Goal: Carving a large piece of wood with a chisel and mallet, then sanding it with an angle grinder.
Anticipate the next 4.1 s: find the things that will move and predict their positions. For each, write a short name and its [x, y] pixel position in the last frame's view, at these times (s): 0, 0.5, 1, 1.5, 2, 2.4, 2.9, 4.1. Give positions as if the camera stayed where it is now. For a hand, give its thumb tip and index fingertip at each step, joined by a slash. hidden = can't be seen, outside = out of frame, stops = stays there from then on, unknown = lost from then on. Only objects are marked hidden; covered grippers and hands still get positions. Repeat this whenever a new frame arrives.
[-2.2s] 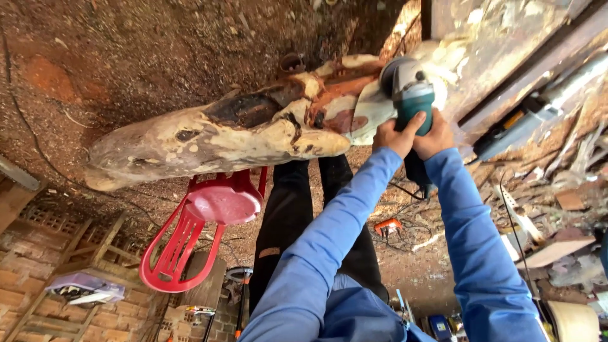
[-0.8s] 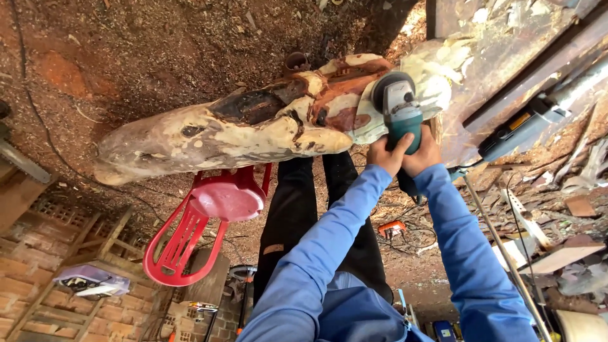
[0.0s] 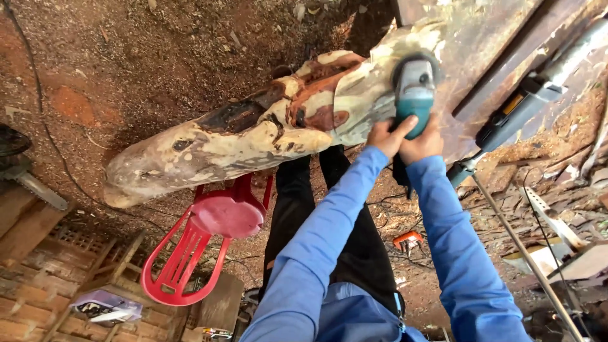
teal angle grinder: [414, 106] [398, 103] [399, 112] [397, 106] [426, 129] [430, 128] [406, 129] [406, 128]
left hand: [419, 118]/[408, 122] [410, 109]/[397, 120] [403, 121]/[391, 128] [407, 120]/[395, 126] [433, 142]/[412, 139] [438, 141]/[413, 131] [422, 145]/[403, 143] [411, 142]/[398, 145]
right hand: [400, 124]/[422, 114] [394, 122]/[411, 110] [391, 129]/[406, 125] [390, 128]/[408, 123] [406, 143]/[422, 137] [420, 136]/[428, 131] [401, 143]/[412, 138] [397, 140]/[412, 133]

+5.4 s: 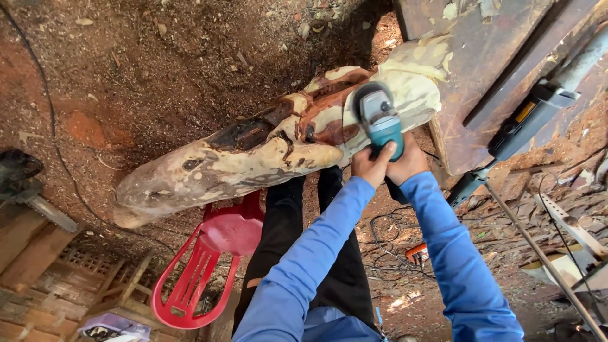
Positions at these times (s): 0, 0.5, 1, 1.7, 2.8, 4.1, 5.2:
teal angle grinder: [385, 132] [407, 119] [415, 135] [408, 143] [371, 165] [377, 169] [387, 160]
left hand: [398, 144]/[388, 149] [419, 130]/[406, 144] [423, 150]/[405, 150] [421, 160]/[404, 161] [376, 181]/[370, 176] [386, 181]/[379, 174] [400, 172]/[393, 164]
right hand: [382, 154]/[397, 143] [403, 138]/[416, 136] [406, 149]/[417, 147] [406, 153]/[413, 150] [369, 177]/[382, 171] [374, 179]/[385, 170] [386, 172]/[396, 158]

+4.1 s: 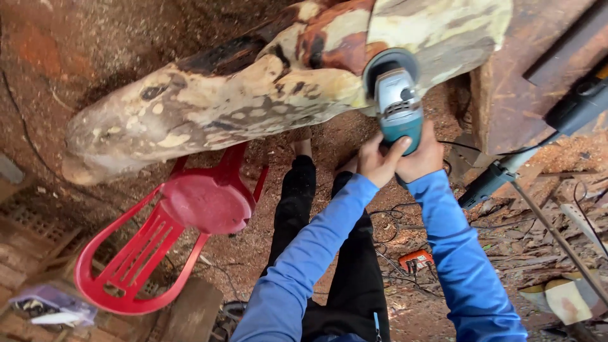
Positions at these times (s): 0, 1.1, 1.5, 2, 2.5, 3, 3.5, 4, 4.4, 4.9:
teal angle grinder: [401, 123] [419, 107] [467, 87] [439, 107] [406, 121] [417, 109] [403, 124] [477, 89] [469, 81] [497, 78]
left hand: [414, 137]/[402, 131] [438, 123]/[425, 117] [475, 109]/[447, 109] [445, 128]/[429, 121] [416, 137]/[409, 128] [427, 129]/[415, 125] [416, 138]/[406, 131] [481, 108]/[451, 102] [478, 105]/[453, 104] [514, 94]/[480, 99]
right hand: [396, 136]/[411, 126] [415, 124]/[430, 109] [460, 97]/[463, 97] [430, 125]/[444, 117] [406, 138]/[423, 122] [411, 127]/[428, 113] [404, 140]/[416, 120] [474, 93]/[470, 84] [455, 101]/[466, 96] [479, 87]/[490, 88]

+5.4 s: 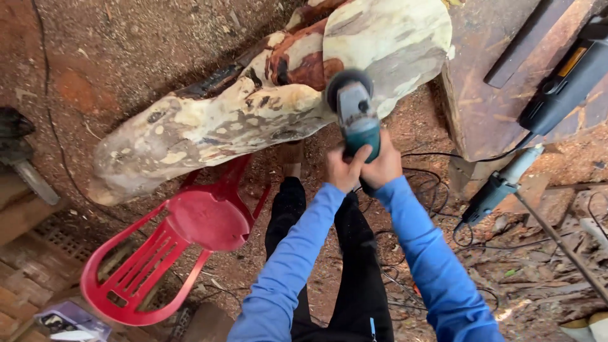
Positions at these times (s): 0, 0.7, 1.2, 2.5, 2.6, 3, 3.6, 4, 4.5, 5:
teal angle grinder: [361, 133] [369, 158] [386, 160] [380, 161] [371, 157] [367, 157] [369, 157] [374, 152] [402, 143] [398, 140]
left hand: [370, 147]/[360, 149] [369, 172]/[356, 166] [387, 172]/[370, 166] [386, 172]/[365, 161] [379, 171]/[358, 161] [376, 168]/[354, 150] [373, 172]/[355, 158] [384, 166]/[360, 155] [407, 156]/[387, 156] [404, 152]/[386, 156]
right hand: [357, 153]/[372, 140] [365, 156]/[371, 152] [373, 164]/[382, 160] [370, 165]/[379, 160] [364, 163]/[372, 157] [368, 159]/[369, 153] [356, 165]/[365, 162] [362, 164]/[371, 161] [389, 156]/[398, 154] [387, 152]/[396, 152]

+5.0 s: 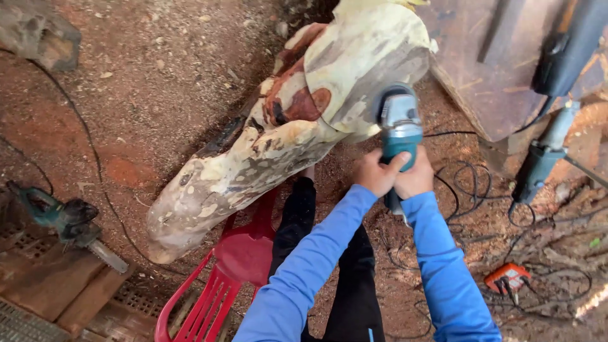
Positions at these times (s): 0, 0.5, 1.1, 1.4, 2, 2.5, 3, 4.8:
teal angle grinder: [401, 142] [405, 145] [398, 142] [393, 146] [394, 146] [368, 145] [362, 142] hidden
left hand: [408, 153]/[394, 160] [412, 156]/[395, 160] [406, 154]/[387, 163] [399, 161]/[382, 162] [262, 249]/[250, 226] [368, 168]/[369, 162] [366, 148]/[368, 152] [229, 279]/[217, 273]
right hand: [394, 155]/[405, 152] [397, 158]/[407, 156] [389, 158]/[400, 150] [387, 163]/[399, 153] [375, 168]/[397, 145] [360, 171]/[381, 146] [363, 153]/[381, 139] [383, 124]/[386, 110]

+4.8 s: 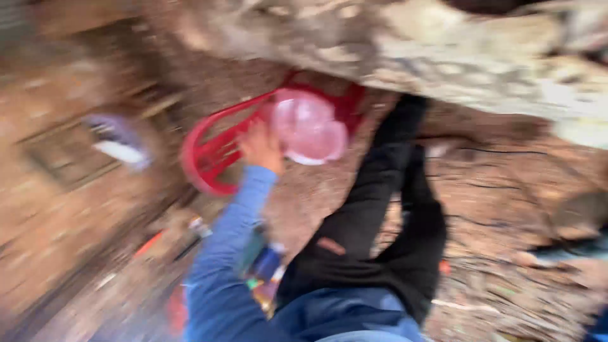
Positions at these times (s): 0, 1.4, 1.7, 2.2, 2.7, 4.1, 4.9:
teal angle grinder: hidden outside [591, 175] [489, 141] [540, 163] [559, 183] [563, 178]
red plastic chair: [274, 135] hidden [379, 168] stops
right hand: [591, 146]/outside [567, 173]/outside [534, 175]/[577, 176] [455, 159]/[500, 152] [508, 166]/[523, 167] [532, 181]/[546, 177] [537, 182]/[551, 180]

